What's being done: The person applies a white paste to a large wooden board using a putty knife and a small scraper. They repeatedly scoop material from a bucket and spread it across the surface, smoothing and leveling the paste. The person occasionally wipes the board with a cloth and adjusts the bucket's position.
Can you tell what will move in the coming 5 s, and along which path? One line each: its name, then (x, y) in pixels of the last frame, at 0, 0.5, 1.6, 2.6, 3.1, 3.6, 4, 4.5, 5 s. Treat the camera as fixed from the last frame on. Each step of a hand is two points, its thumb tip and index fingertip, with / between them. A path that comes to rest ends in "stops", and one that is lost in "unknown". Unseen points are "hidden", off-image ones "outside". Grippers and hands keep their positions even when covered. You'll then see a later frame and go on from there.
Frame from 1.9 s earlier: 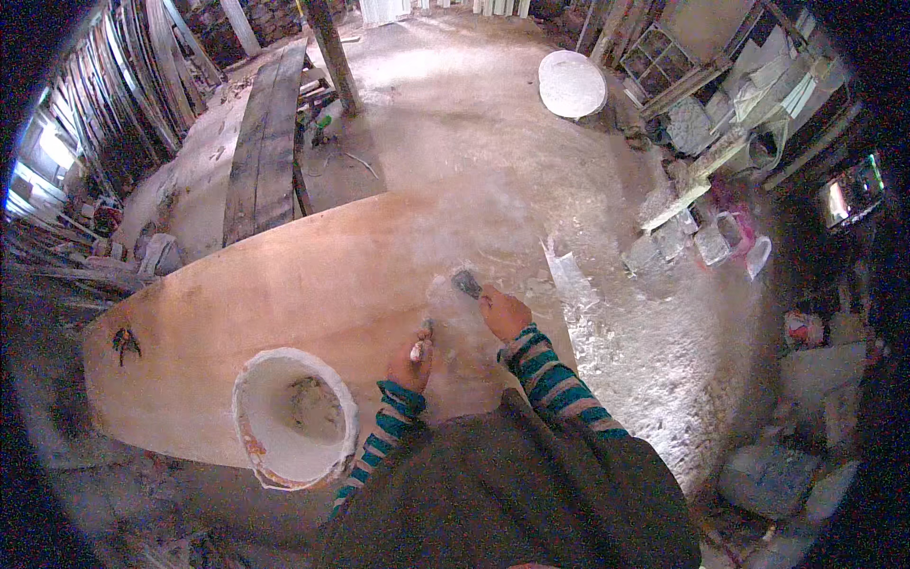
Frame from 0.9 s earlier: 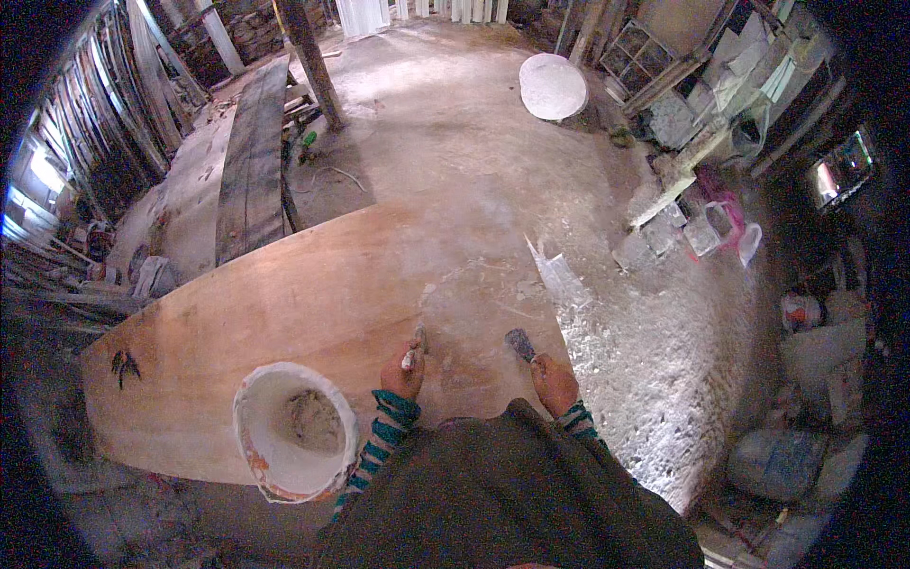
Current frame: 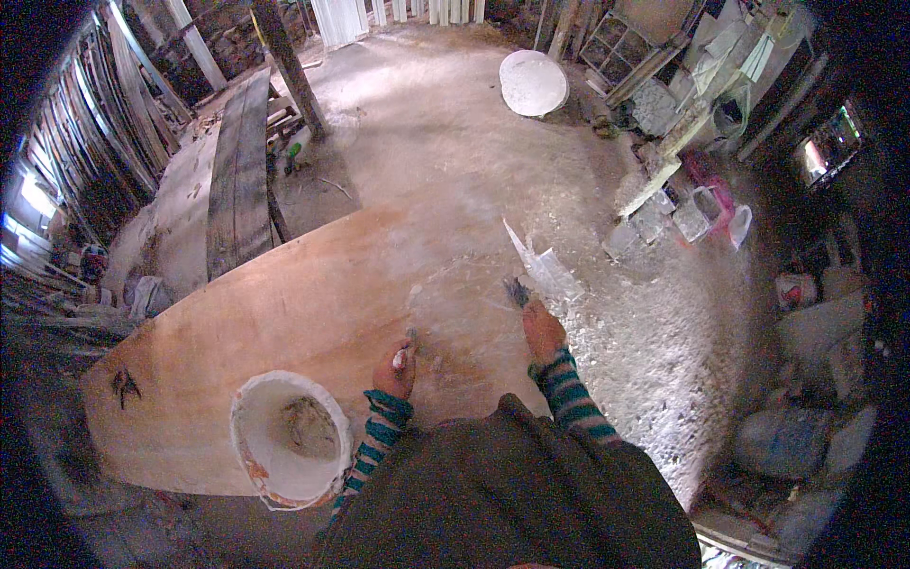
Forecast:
metal putty knife: (519, 296) (545, 331) (537, 316) (552, 333) (571, 339) (626, 328) (620, 335) (625, 325) (626, 333)
small white-handled paintbrush: (405, 349) (405, 351) (417, 412) (396, 410) (393, 389) (539, 314) (418, 398) (479, 403) (585, 380)
left hand: (411, 356)/(407, 343) (412, 359)/(407, 347) (420, 414)/(416, 407) (402, 409)/(396, 401) (405, 387)/(398, 381) (541, 319)/(531, 317) (426, 398)/(421, 395) (501, 397)/(491, 390) (584, 386)/(581, 380)
right hand: (527, 312)/(533, 309) (551, 346)/(557, 344) (543, 329)/(548, 328) (561, 344)/(564, 340) (581, 355)/(583, 347) (637, 338)/(637, 333) stops

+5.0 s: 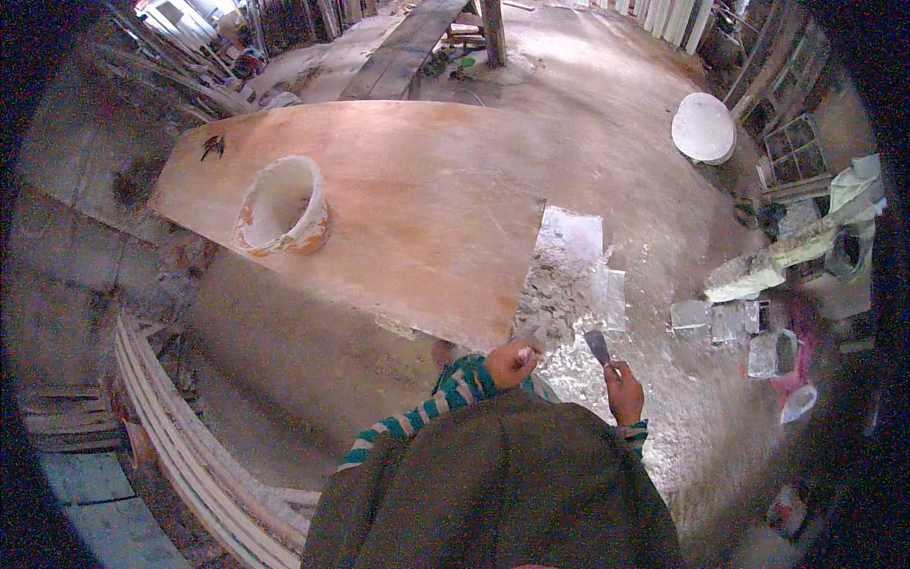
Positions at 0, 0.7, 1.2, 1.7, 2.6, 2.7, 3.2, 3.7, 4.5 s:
metal putty knife: (601, 351) (596, 349) (587, 347) (560, 339) (570, 338) (572, 336) (576, 338) (583, 331) (541, 298)
small white-handled paintbrush: (526, 353) (530, 330) (450, 286) (380, 246) (431, 237) (488, 254) (398, 201) (502, 228) (462, 200)
left hand: (520, 356)/(523, 351) (531, 337)/(535, 326) (466, 290)/(462, 291) (396, 251)/(395, 244) (439, 248)/(438, 241) (492, 264)/(492, 260) (413, 206)/(413, 199) (497, 230)/(502, 219) (469, 209)/(475, 195)
right hand: (608, 369)/(612, 366) (606, 367)/(611, 363) (594, 370)/(599, 368) (564, 360)/(572, 360) (572, 359)/(581, 359) (574, 359)/(583, 360) (577, 357)/(584, 358) (582, 351)/(591, 351) (545, 317)/(553, 317)

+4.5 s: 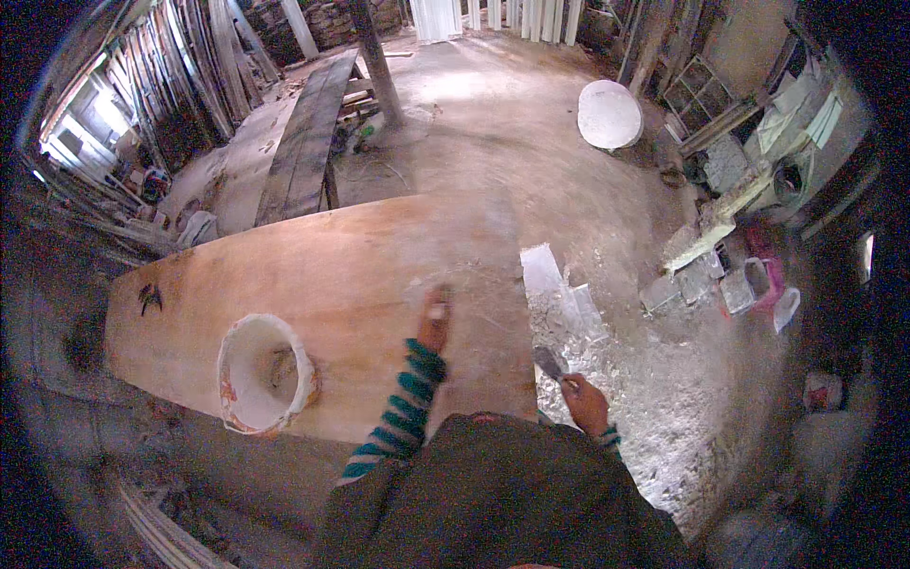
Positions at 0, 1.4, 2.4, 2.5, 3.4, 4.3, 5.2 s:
metal putty knife: (552, 368) (567, 343) (477, 264) (506, 286) (474, 337) (439, 339) (412, 368)
small white-handled paintbrush: (439, 302) (432, 295) (370, 299) (404, 278) (489, 260) (502, 325) (578, 288)
left hand: (450, 309)/(450, 291) (449, 301)/(446, 289) (380, 303)/(376, 293) (418, 285)/(414, 274) (489, 269)/(490, 256) (480, 367)/(480, 340) (382, 406)/(369, 400)
right hand: (564, 385)/(568, 379) (577, 361)/(582, 356) (490, 282)/(494, 278) (519, 305)/(524, 301) (485, 355)/(487, 345) (490, 331)/(493, 323) (573, 286)/(576, 284)

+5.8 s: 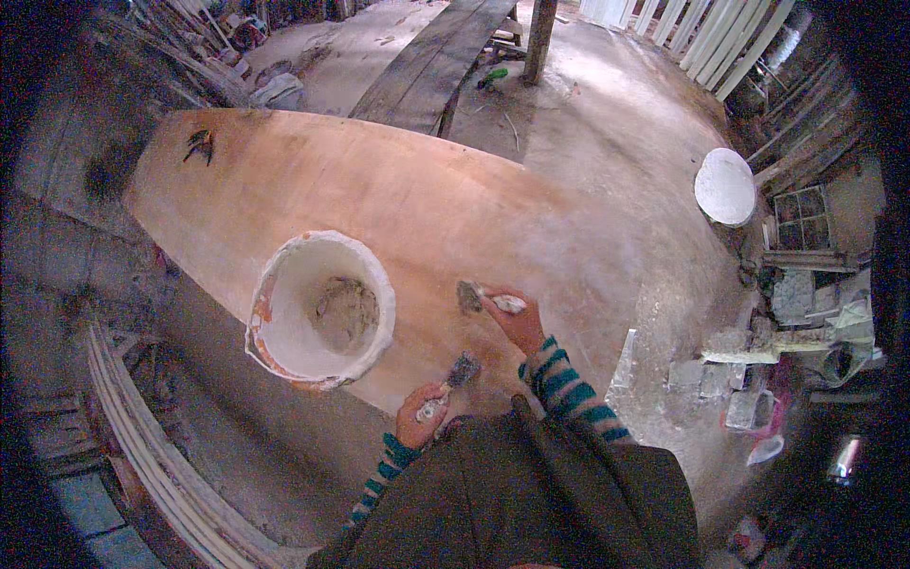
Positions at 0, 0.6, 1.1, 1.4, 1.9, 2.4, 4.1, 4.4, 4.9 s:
metal putty knife: (456, 378) (464, 317) (476, 295) (472, 340) (439, 347) (443, 317) (461, 359) (464, 349) (484, 318)
small white-handled paintbrush: (488, 299) (682, 368) (626, 367) (477, 296) (630, 308) (595, 336) (449, 295) (575, 281) (548, 264)
left hand: (445, 408)/(441, 394) (459, 358)/(458, 327) (475, 334)/(467, 308) (463, 366)/(463, 339) (438, 384)/(433, 357) (441, 349)/(435, 325) (453, 392)/(453, 368) (454, 383)/(453, 358) (475, 349)/(474, 328)
right hand: (488, 301)/(491, 297) (680, 362)/(682, 361) (622, 368)/(625, 365) (478, 298)/(483, 296) (629, 305)/(630, 304) (599, 337)/(600, 337) (455, 297)/(457, 293) (575, 280)/(578, 280) (555, 268)/(559, 268)

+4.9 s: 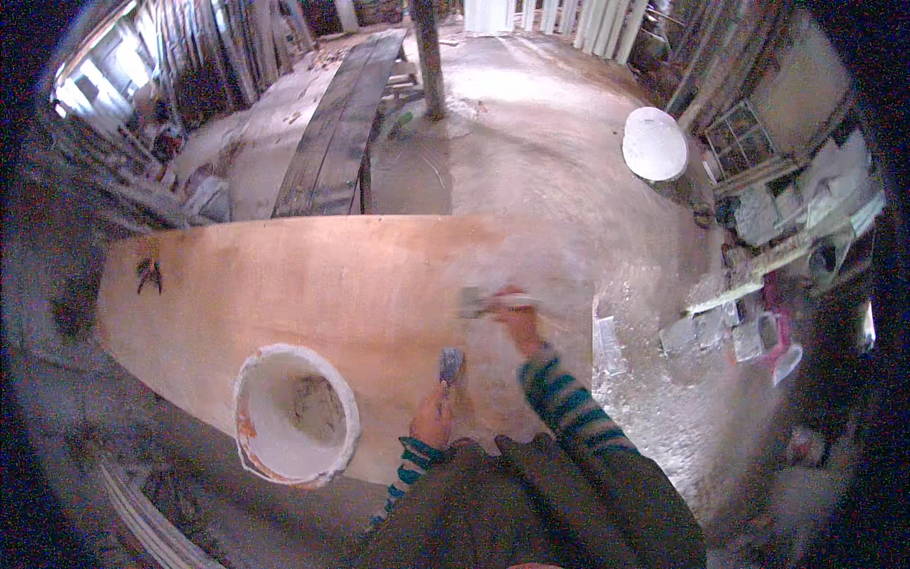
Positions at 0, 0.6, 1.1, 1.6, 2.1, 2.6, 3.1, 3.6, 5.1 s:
metal putty knife: (448, 373) (450, 371) (453, 387) (460, 367) (461, 365) (463, 370) (453, 362) (430, 384) (474, 465)
small white-handled paintbrush: (491, 302) (604, 292) (372, 253) (504, 235) (445, 221) (369, 220) (625, 315) (641, 356) (618, 470)
left hand: (449, 404)/(443, 385) (449, 403)/(442, 385) (462, 403)/(454, 385) (467, 405)/(461, 383) (467, 401)/(462, 378) (472, 404)/(470, 387) (457, 394)/(454, 376) (426, 402)/(420, 385) (467, 476)/(452, 457)
right hand: (499, 303)/(503, 301) (603, 290)/(602, 292) (373, 256)/(374, 252) (521, 231)/(521, 230) (458, 223)/(460, 222) (380, 218)/(382, 218) (637, 317)/(637, 318) (636, 347)/(637, 348) (606, 462)/(608, 453)

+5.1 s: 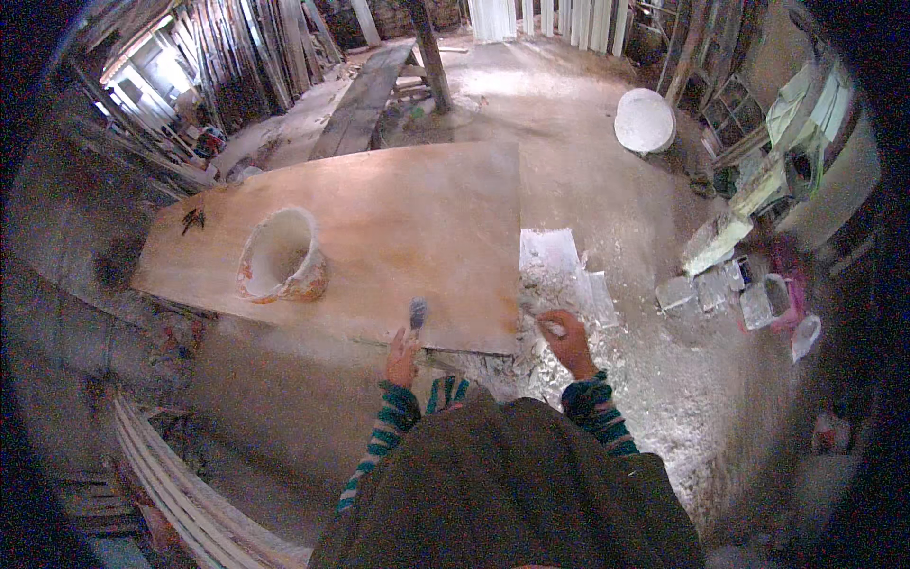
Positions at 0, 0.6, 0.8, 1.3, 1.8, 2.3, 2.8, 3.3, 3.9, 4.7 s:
metal putty knife: (415, 320) (462, 253) (455, 270) stops
small white-handled paintbrush: (542, 317) (469, 248) (463, 262) stops
plaster-coated orange bucket: (283, 256) (283, 256) (283, 256) (285, 256) (317, 326) (384, 384) (404, 363) (408, 360) (411, 361) (433, 374)
left hand: (415, 346)/(404, 325) (388, 339)/(392, 329) (304, 352)/(310, 343) (261, 267)/(271, 262) (304, 359)/(303, 340) (358, 396)/(364, 380) (360, 386)/(367, 364) (360, 382)/(371, 363) (355, 353)/(383, 341) (410, 405)/(398, 344)
right hand: (542, 328)/(544, 319) (472, 285)/(468, 268) (444, 314)/(448, 285) (290, 299)/(296, 302) (363, 355)/(370, 353) (433, 419)/(439, 415) (453, 402)/(452, 384) (459, 392)/(452, 379) (462, 391)/(453, 378) (488, 401)/(478, 389)

